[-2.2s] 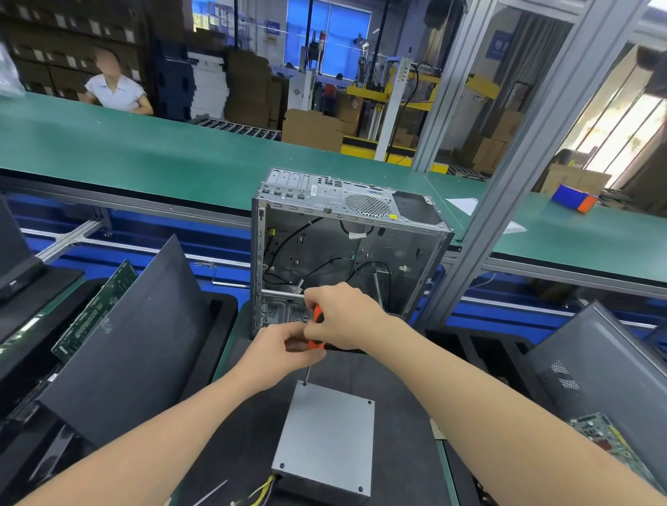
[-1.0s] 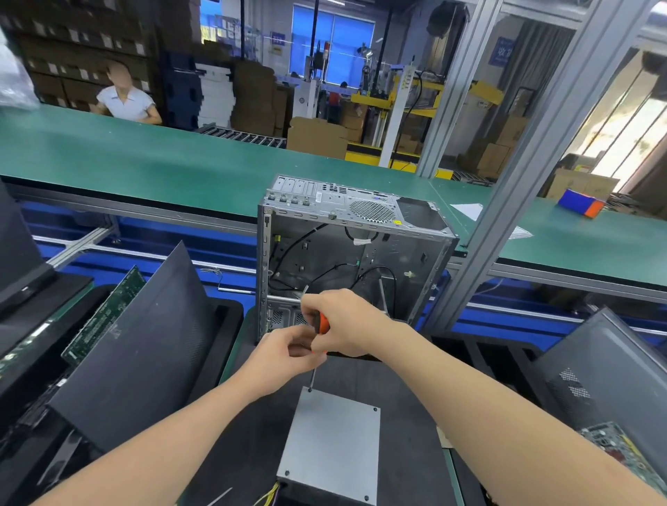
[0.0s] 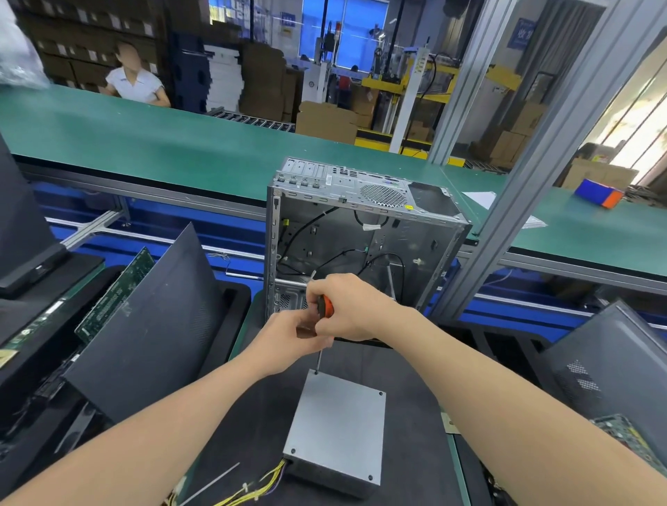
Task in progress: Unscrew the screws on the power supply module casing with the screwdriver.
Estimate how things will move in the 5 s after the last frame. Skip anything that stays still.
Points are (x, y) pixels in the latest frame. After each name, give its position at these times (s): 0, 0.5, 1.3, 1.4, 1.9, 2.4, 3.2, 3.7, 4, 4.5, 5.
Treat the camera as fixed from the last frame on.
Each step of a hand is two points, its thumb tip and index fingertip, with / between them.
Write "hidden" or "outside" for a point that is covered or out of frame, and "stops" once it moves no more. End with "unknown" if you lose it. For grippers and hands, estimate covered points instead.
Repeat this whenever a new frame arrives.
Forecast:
left hand: (330, 341)/(332, 333) (336, 344)/(331, 331) (336, 344)/(332, 331) (338, 346)/(332, 330) (332, 343)/(335, 334) (336, 343)/(333, 332) (318, 371)/(317, 370) (309, 370)/(317, 370) (310, 369)/(318, 370) (319, 373)/(323, 370) (333, 342)/(330, 335)
right hand: (323, 325)/(318, 312) (317, 311)/(329, 301) (316, 298)/(345, 303) (316, 307)/(340, 309) (334, 332)/(326, 323) (312, 301)/(343, 304) (330, 320)/(333, 311) (329, 321)/(332, 312) (329, 323)/(330, 312) (325, 303)/(343, 305) (331, 333)/(323, 321)

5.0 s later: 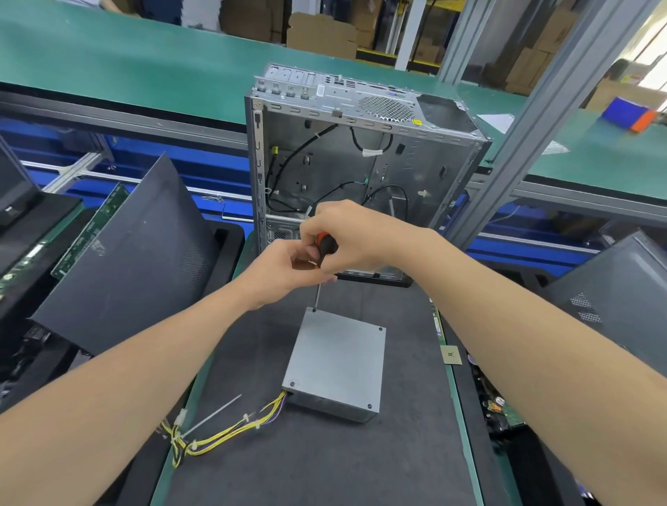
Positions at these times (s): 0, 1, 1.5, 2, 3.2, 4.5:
orange and black screwdriver: (322, 266) (319, 266) (320, 269) (336, 260) (413, 294) (406, 292)
small black screw: (314, 310) (314, 310) (315, 310) hidden (286, 304) (286, 304)
left hand: (330, 278)/(327, 271) (332, 277)/(330, 272) (314, 312)/(313, 307) (289, 298)/(291, 300) (350, 317)/(382, 323) (380, 326)/(388, 325)
right hand: (327, 268)/(318, 256) (329, 264)/(315, 256) (320, 254)/(318, 247) (336, 244)/(337, 237) (414, 281)/(420, 274) (400, 257)/(420, 260)

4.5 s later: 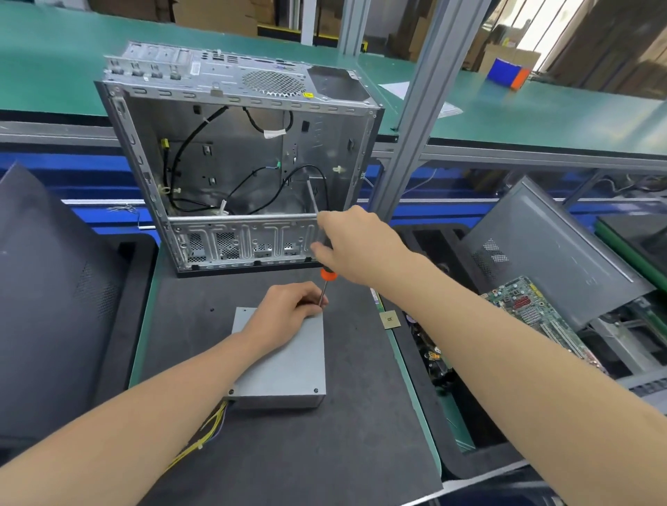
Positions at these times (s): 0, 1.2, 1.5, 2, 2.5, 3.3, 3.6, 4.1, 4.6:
orange and black screwdriver: (329, 271) (325, 270) (325, 266) (325, 260) (317, 259) (328, 261) (328, 253) (325, 257) (323, 258)
left hand: (315, 309)/(322, 306) (336, 273)/(340, 287) (333, 280)/(341, 293) (335, 275)/(337, 288) (332, 274)/(340, 287) (337, 276)/(343, 293) (336, 276)/(344, 288) (338, 271)/(339, 291) (340, 271)/(344, 288)
right hand: (317, 237)/(337, 237) (326, 267)/(323, 262) (313, 235)/(338, 238) (319, 261)/(323, 254) (312, 254)/(320, 255) (321, 265)/(329, 260) (318, 239)/(341, 236) (325, 260)/(326, 250) (320, 240)/(327, 236)

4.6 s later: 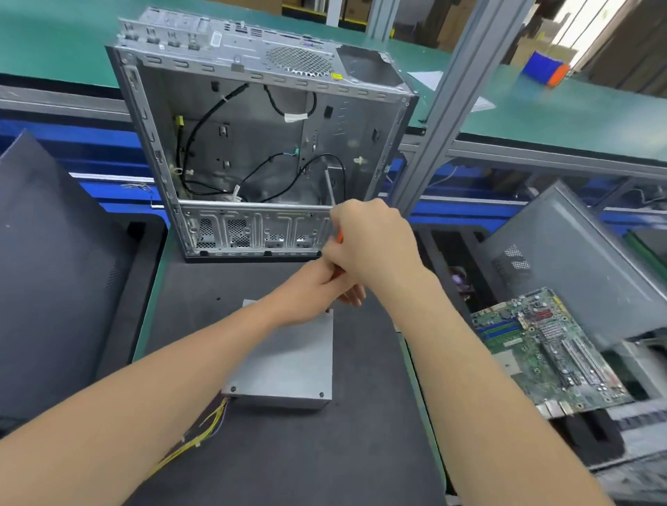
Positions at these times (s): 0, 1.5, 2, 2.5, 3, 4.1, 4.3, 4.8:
orange and black screwdriver: (339, 256) (338, 257) (347, 273) (348, 266) (340, 271) (347, 268) stops
left hand: (356, 271)/(359, 289) (364, 277)/(359, 291) (363, 278)/(359, 291) (359, 278)/(354, 293) (358, 285)/(355, 287) (345, 281)/(348, 267) (344, 281)/(349, 261) (346, 281)/(349, 272)
right hand: (337, 236)/(346, 233) (337, 234)/(348, 235) (342, 227)/(367, 231) (350, 261)/(352, 251) (330, 241)/(349, 241) (328, 236)/(361, 222) (336, 241)/(360, 234) (330, 250)/(346, 232)

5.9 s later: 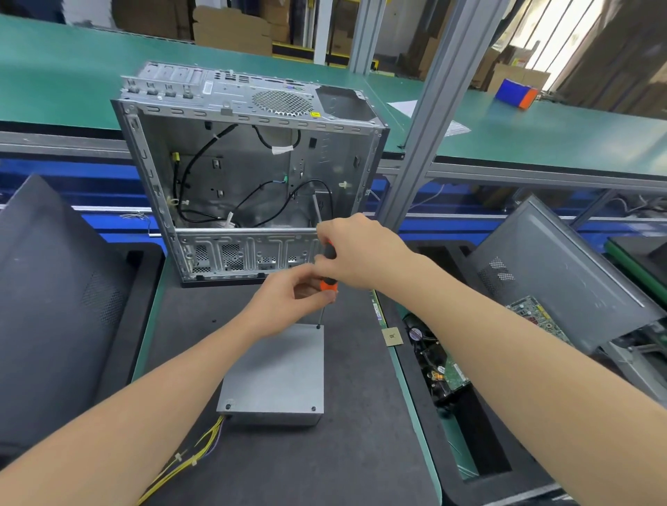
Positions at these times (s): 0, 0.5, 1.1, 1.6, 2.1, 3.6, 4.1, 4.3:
left hand: (329, 296)/(331, 285) (328, 291)/(331, 286) (327, 291)/(330, 281) (332, 292)/(331, 288) (329, 291)/(334, 279) (320, 324)/(318, 326) (335, 292)/(339, 287) (339, 290)/(330, 280)
right hand: (319, 254)/(328, 248) (321, 274)/(314, 262) (322, 264)/(323, 255) (306, 258)/(330, 243) (328, 273)/(319, 263) (326, 277)/(312, 264) (305, 249)/(322, 237) (308, 238)/(336, 239)

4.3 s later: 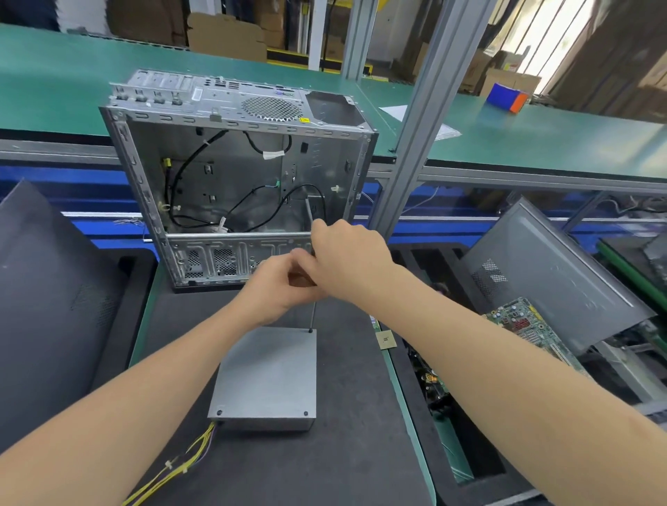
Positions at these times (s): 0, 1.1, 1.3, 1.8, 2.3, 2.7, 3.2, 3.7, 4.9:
orange and black screwdriver: (314, 292) (321, 277) (314, 272) (258, 274) (252, 285) (232, 317) (224, 360) (222, 365) (197, 392)
small black screw: (311, 331) (312, 329) (296, 321) (199, 327) (198, 328) (189, 344) (171, 374) (171, 374) hidden
left hand: (329, 294)/(321, 283) (309, 333)/(309, 333) (292, 322)/(294, 324) (202, 332)/(198, 330) (207, 334)/(202, 328) (225, 351)/(236, 350) (195, 398)/(221, 396) (196, 396)/(224, 397) (206, 411)/(217, 406)
right hand: (298, 242)/(326, 243) (312, 260)/(319, 250) (304, 253)/(312, 244) (249, 254)/(258, 246) (246, 265)/(253, 256) (223, 291)/(236, 280) (212, 331)/(227, 321) (211, 334)/(225, 322) (206, 378)/(189, 369)

